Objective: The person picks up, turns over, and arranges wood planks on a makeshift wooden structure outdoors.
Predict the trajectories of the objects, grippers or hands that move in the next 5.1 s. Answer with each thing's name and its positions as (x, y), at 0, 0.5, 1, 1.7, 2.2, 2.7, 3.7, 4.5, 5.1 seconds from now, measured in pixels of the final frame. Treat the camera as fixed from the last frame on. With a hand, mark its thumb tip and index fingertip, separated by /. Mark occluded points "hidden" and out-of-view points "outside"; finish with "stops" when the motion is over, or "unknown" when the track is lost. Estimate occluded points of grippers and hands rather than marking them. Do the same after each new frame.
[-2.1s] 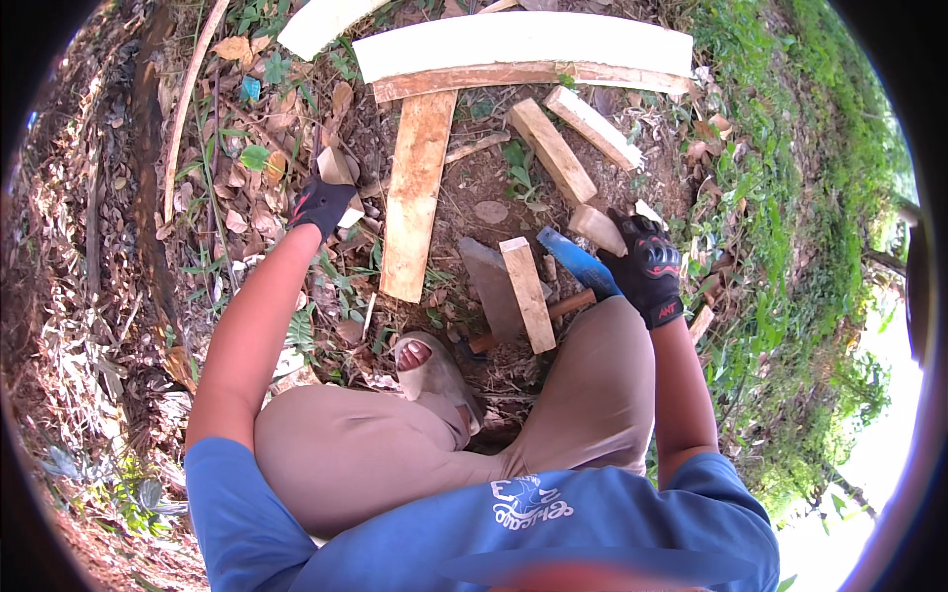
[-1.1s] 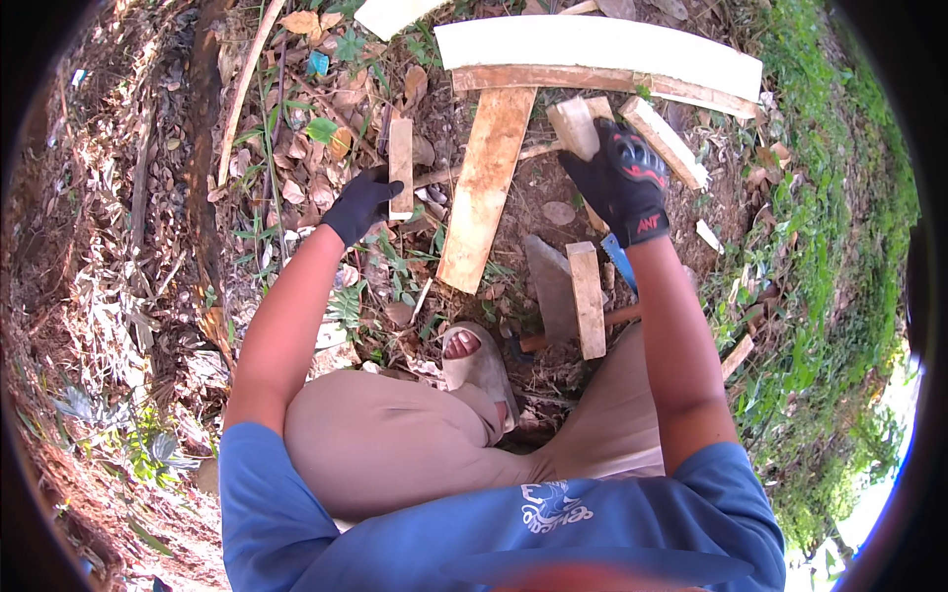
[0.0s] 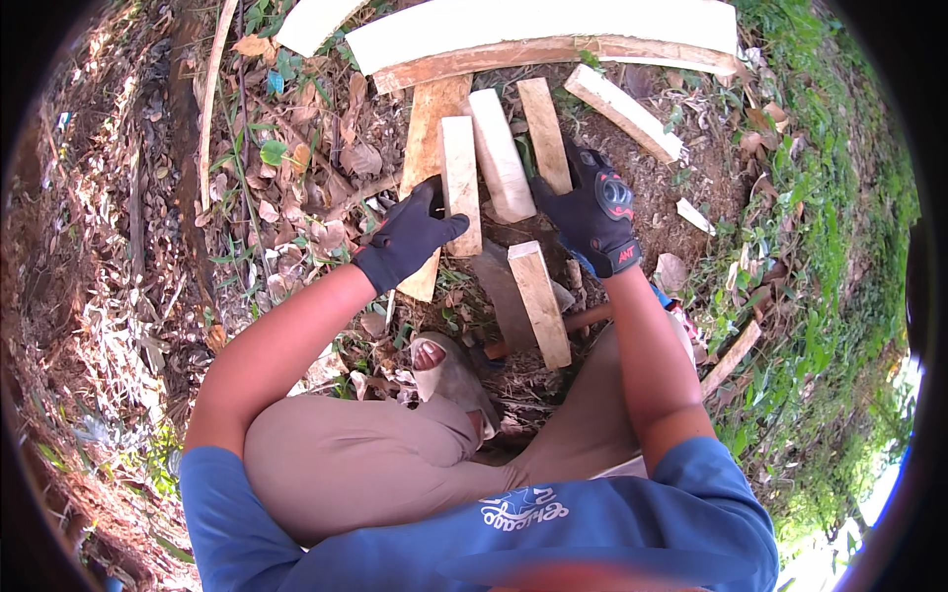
short pale wood block: (461, 185) (469, 178) (459, 179) (462, 179) (465, 178) (465, 177) (464, 155) (468, 156) (447, 159)
short light wood block: (539, 305) (539, 305) (539, 305) (576, 232) (563, 202) (568, 202) (560, 165) (558, 152) (575, 147)
left hand: (463, 218)/(450, 186) (473, 209)/(455, 172) (465, 210)/(445, 175) (471, 209)/(450, 173) (474, 208)/(450, 175) (478, 208)/(438, 169) (477, 182)/(452, 156) (482, 186)/(449, 153) (449, 197)/(456, 161)
right hand: (541, 180)/(559, 141) (545, 177)/(561, 144) (561, 161)/(572, 148) (556, 183)/(587, 150) (536, 195)/(595, 128) (544, 194)/(595, 125) (538, 193)/(579, 124) (541, 188)/(579, 125) (573, 184)/(600, 128)

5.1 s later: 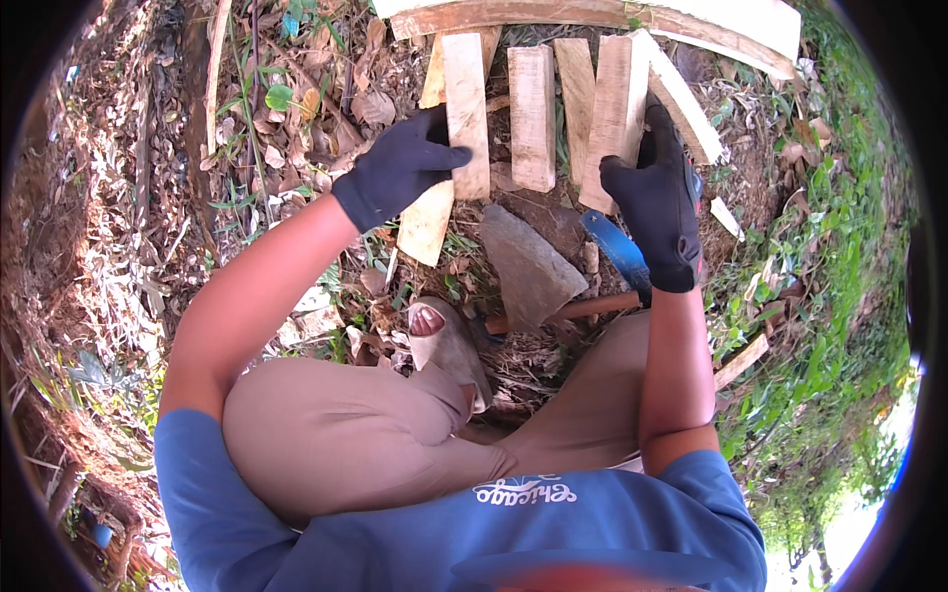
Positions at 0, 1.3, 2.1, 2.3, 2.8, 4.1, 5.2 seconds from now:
short pale wood block: (467, 115) (494, 144) (457, 139) (452, 132) (468, 127) (491, 120) (626, 179)
short tan wood block: (576, 108) (576, 108) (576, 108) (580, 106) (589, 123) (543, 123) (663, 163)
short light wood block: (613, 121) (541, 144) (504, 133) (497, 125) (522, 123) hidden (529, 129)
left hand: (464, 158)/(477, 119) (511, 156)/(507, 145) (496, 153)/(496, 132) (492, 147)/(487, 123) (502, 147)/(492, 122) (512, 132)/(513, 111) (560, 119)/(497, 104)
right hand: (605, 162)/(642, 105) (546, 173)/(548, 118) (578, 142)/(609, 104) (563, 154)/(604, 103) (597, 160)/(593, 124) (541, 183)/(545, 160) (658, 222)/(691, 180)

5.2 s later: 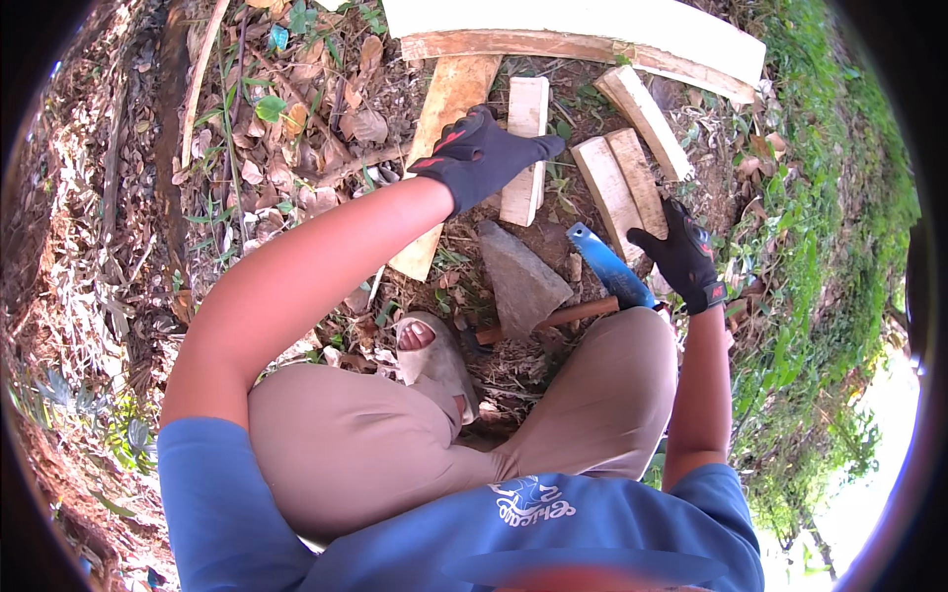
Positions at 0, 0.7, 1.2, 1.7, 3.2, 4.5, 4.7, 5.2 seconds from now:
short light wood block: (521, 151) (516, 142) (516, 144) (520, 145) (456, 140) stops
left hand: (552, 143)/(490, 127) (534, 136)/(485, 129) (522, 134)/(483, 131) (536, 127)/(496, 126) (485, 129)/(422, 94) (371, 184)/(347, 161) (363, 176)/(342, 160) (281, 148)/(285, 146)
right hand: (632, 233)/(659, 195) (620, 235)/(660, 204) (616, 235)/(656, 201) (615, 237)/(652, 202) (649, 271)/(675, 219) (597, 195)/(606, 149) (599, 196)/(610, 150) (608, 191)/(616, 147)

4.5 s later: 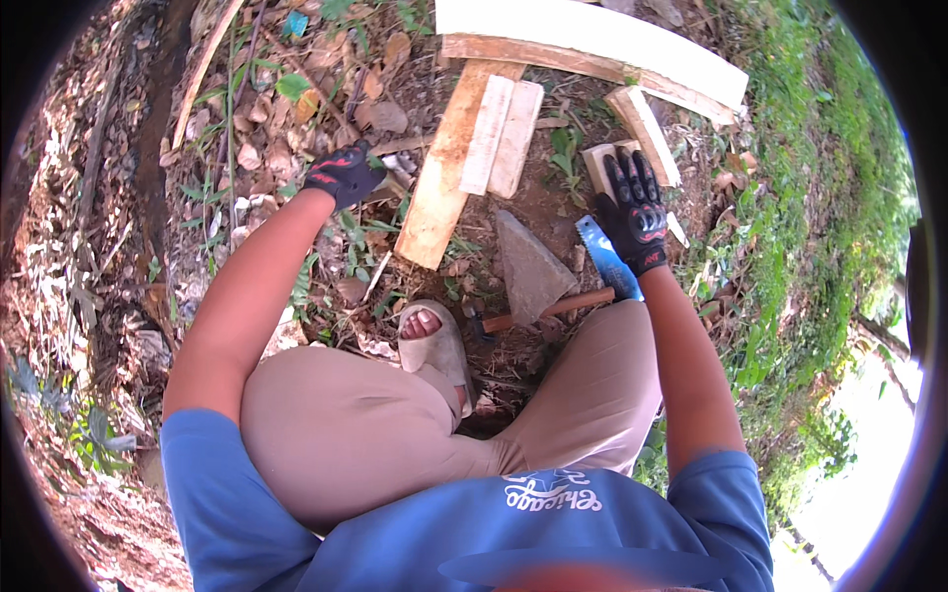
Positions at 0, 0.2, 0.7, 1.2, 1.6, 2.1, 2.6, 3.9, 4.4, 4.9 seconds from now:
wide pale wood plank: hidden hidden (261, 314) (261, 314) (248, 315) (251, 327) (221, 259) (408, 226) (403, 235) (395, 238)
left hand: (385, 172)/(359, 150) (377, 163)/(355, 148) (301, 126)/(301, 126) (244, 292)/(248, 293) (285, 299)/(286, 318) (290, 320)/(280, 321) (226, 264)/(228, 256) (400, 181)/(420, 181) (412, 191)/(442, 192) (414, 197)/(410, 204)
right hand: (598, 196)/(609, 156) (599, 198)/(612, 157) (606, 194)/(617, 155) (615, 188)/(620, 150) (617, 191)/(626, 153) (615, 195)/(624, 156) (601, 201)/(614, 156) (468, 143)/(517, 110) (429, 174)/(439, 164) (484, 159)/(546, 138)

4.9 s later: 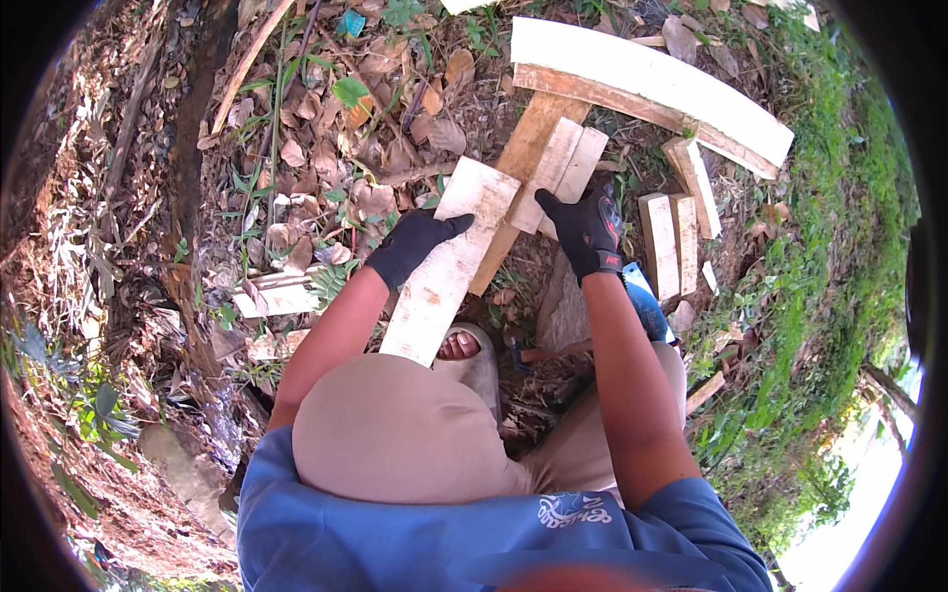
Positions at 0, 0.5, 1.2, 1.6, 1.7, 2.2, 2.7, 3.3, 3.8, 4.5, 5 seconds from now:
short light wood block: (545, 175) (569, 162) (518, 202) (494, 226) (500, 228) (505, 211) (506, 219) (514, 222) (506, 217) (489, 209) (511, 218)
wide pale wood plank: (447, 262) (438, 260) (436, 261) (435, 277) (436, 280) (438, 273) (444, 272) (443, 271) (438, 273) (430, 287) (439, 290)
left hand: (469, 223)/(462, 227) (451, 223)/(448, 215) (454, 220)/(452, 210) (453, 248)/(452, 235) (454, 251)/(452, 239) (463, 245)/(461, 222) (471, 217)/(464, 206) (467, 211)/(455, 197) (467, 213)/(451, 201) (483, 233)/(455, 187) (493, 245)/(479, 183)
right hand: (541, 193)/(601, 177) (559, 206)/(590, 164) (537, 226)/(532, 186) (507, 242)/(497, 204) (511, 242)/(510, 205) (512, 233)/(522, 200) (509, 238)/(518, 203) (542, 194)/(572, 168) (512, 241)/(518, 207) (483, 248)/(489, 182) (487, 254)/(514, 204)

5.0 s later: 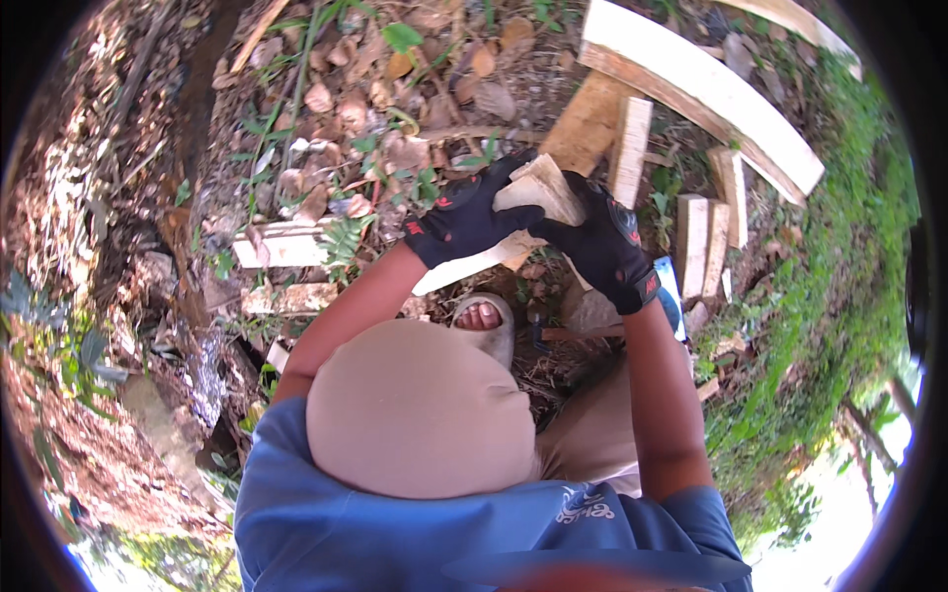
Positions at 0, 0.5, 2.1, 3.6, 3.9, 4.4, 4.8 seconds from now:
short pale wood block: (692, 246) (692, 246) (676, 263) hidden hidden hidden hidden
short tan wood block: (717, 249) (717, 249) (705, 267) hidden hidden hidden hidden
short light wood block: (560, 192) (684, 295) (734, 317) (725, 320) stops
wood block with splintered end: (729, 195) (729, 195) (729, 195) (712, 208) (779, 123) outside (759, 24)
wide pale wood plank: (481, 255) (606, 234) (780, 228) (775, 242) (775, 238) (773, 238) (773, 230)
left hand: (542, 216)/(532, 152) (696, 269)/(694, 197) (686, 256)/(705, 248) (706, 197)/(723, 187) (767, 148)/(765, 105) outside (721, 22)/outside
right hand: (536, 225)/(564, 179) (691, 272)/(692, 254) (761, 320)/(752, 299) (748, 323)/(740, 308) stops

